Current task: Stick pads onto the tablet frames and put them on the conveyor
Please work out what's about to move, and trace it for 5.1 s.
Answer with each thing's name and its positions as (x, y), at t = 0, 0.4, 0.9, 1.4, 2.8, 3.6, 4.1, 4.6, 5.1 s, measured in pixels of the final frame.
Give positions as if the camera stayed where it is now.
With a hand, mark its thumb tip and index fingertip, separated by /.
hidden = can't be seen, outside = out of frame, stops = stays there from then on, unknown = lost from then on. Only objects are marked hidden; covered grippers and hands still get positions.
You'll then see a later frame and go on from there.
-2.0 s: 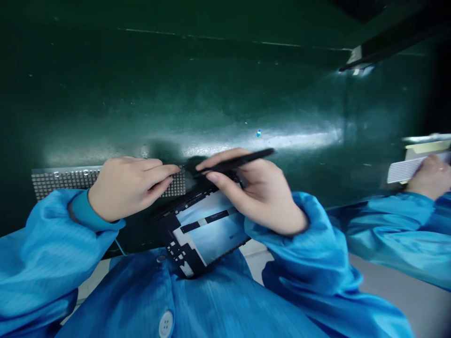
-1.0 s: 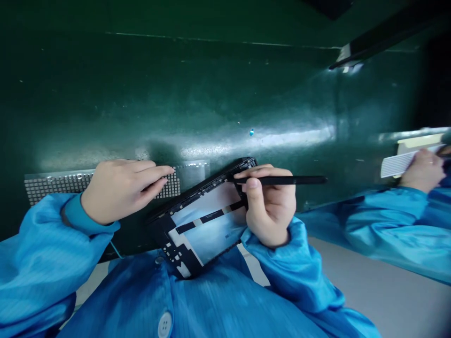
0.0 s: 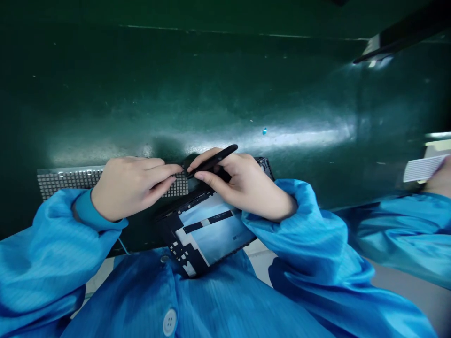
black tweezers: (213, 161) (329, 192) (325, 241) (352, 284) hidden (405, 128) (340, 131) (277, 133) (215, 136)
clear sheet of adhesive pads: (115, 184) (127, 190) (138, 187) (138, 187) (142, 173) (141, 167) (131, 179) (131, 179) (110, 180)
black tablet frame: (213, 222) (213, 222) (227, 215) (228, 216) hidden hidden hidden hidden hidden
black tablet frame: hidden hidden hidden hidden hidden (346, 111) (354, 119) stops
black tablet frame: hidden hidden hidden hidden outside outside outside (228, 240) (205, 226)
left hand: (173, 175)/(180, 171) (186, 195)/(180, 176) (210, 235)/(189, 187) (208, 235)/(192, 189) (163, 179)/(156, 170) (146, 162)/(142, 165) (146, 36)/(158, 94) (208, 233)/(218, 208) (174, 176)/(184, 168)
right hand: (194, 171)/(188, 170) (298, 191)/(288, 186) (300, 233)/(299, 231) (299, 249)/(292, 251) unknown

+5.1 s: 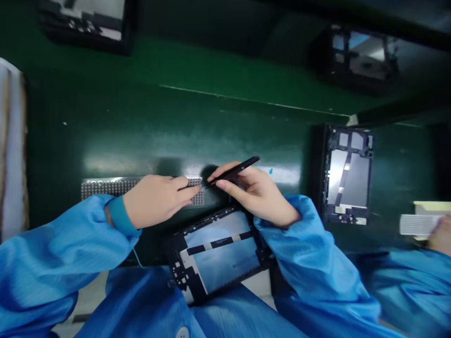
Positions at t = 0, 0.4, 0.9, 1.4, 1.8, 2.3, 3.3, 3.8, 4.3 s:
black tweezers: (234, 171) (228, 177) (228, 248) (239, 204) (229, 186) (238, 247) (228, 194) (284, 223) (254, 205)
right hand: (214, 180)/(211, 178) (209, 186)/(206, 183) (206, 243)/(206, 238) (209, 210)/(205, 205) (206, 194)/(203, 191) (211, 237)/(214, 232) (206, 199)/(202, 198) (251, 215)/(253, 212) (221, 207)/(217, 203)

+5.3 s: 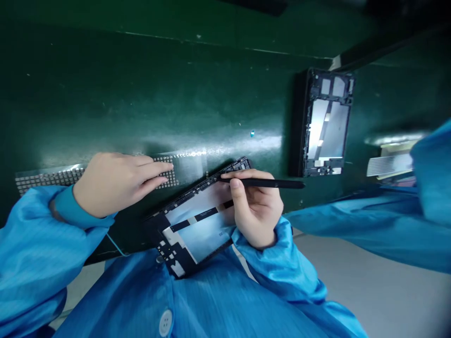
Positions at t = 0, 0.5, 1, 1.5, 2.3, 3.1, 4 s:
black tweezers: (262, 183) (201, 171) (221, 156) (200, 167) (265, 184) (232, 144) (294, 236)
left hand: (163, 176)/(169, 166) (164, 176)/(171, 167) (163, 174)/(170, 165) (161, 172)/(168, 164) (160, 170)/(165, 162) (169, 172)/(181, 160) (199, 236)/(190, 184)
right hand: (231, 180)/(232, 176) (184, 180)/(177, 179) (197, 167)/(192, 164) (179, 177)/(175, 174) (230, 180)/(232, 175) (210, 161)/(205, 158) (270, 230)/(269, 226)

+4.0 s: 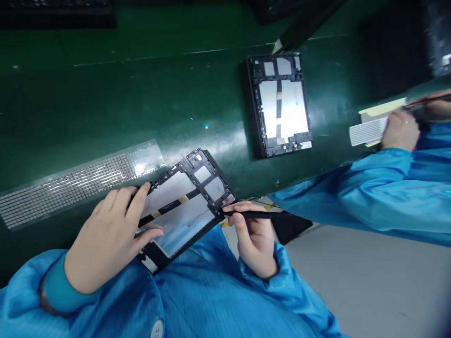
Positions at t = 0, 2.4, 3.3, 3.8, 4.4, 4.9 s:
black tweezers: (255, 215) (300, 207) (133, 136) (161, 210) (137, 145) (132, 142)
clear sheet of adhesive pads: (83, 184) (83, 184) (83, 186) (71, 184) (76, 187) (77, 187)
black tablet frame: (180, 209) (114, 19) stops
black tablet frame: hidden (170, 232) (142, 210) stops
left hand: (164, 227)/(151, 182) (168, 221)/(172, 201) (126, 177)/(131, 170) (120, 176)/(131, 168) (124, 180)/(130, 177) (124, 180)/(132, 176)
right hand: (235, 213)/(232, 210) (320, 181)/(273, 206) (116, 149)/(122, 150) (148, 213)/(141, 211) (121, 158)/(124, 156) (115, 159)/(128, 158)

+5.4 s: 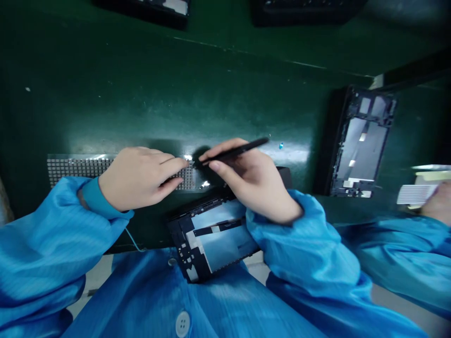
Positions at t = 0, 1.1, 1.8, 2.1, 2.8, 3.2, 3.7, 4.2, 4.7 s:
black tweezers: (235, 152) (262, 167) (253, 223) (244, 241) (224, 148) (303, 175) (292, 210) (221, 157) (222, 152)
right hand: (205, 164)/(206, 161) (235, 177)/(228, 177) (225, 217)/(225, 215) (218, 227)/(217, 226) (200, 160)/(198, 157) (265, 169)/(264, 166) (260, 202)/(263, 200) (200, 163)/(195, 162) (199, 160)/(197, 160)

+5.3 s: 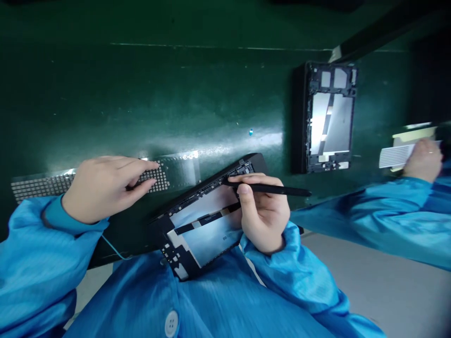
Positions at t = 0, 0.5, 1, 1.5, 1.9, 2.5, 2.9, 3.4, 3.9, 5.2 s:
black tweezers: (268, 189) (185, 153) (185, 153) (311, 234) (305, 239) (298, 250) hidden hidden hidden hidden
clear sheet of adhesive pads: (107, 181) (110, 184) (109, 183) (106, 183) (106, 183) (106, 183) (106, 183) (106, 183) (97, 188) (105, 181)
black tablet frame: (210, 221) (210, 221) (210, 221) (214, 217) (213, 219) (215, 219) (237, 223) outside hidden hidden
black tablet frame: hidden hidden hidden hidden hidden hidden outside outside hidden (413, 101)
left hand: (151, 176)/(155, 169) (151, 176)/(156, 168) (152, 176)/(157, 168) (203, 236)/(183, 189) (199, 231)/(186, 187) (197, 232)/(184, 185) (212, 232)/(197, 189) (131, 178)/(137, 174) (145, 183)/(144, 185) (147, 187)/(159, 174)
right hand: (238, 183)/(239, 183) (170, 166)/(164, 165) (165, 162)/(160, 163) (290, 229)/(285, 225) (279, 233)/(278, 230) (271, 236)/(275, 235) (249, 243)/(264, 225) outside unknown

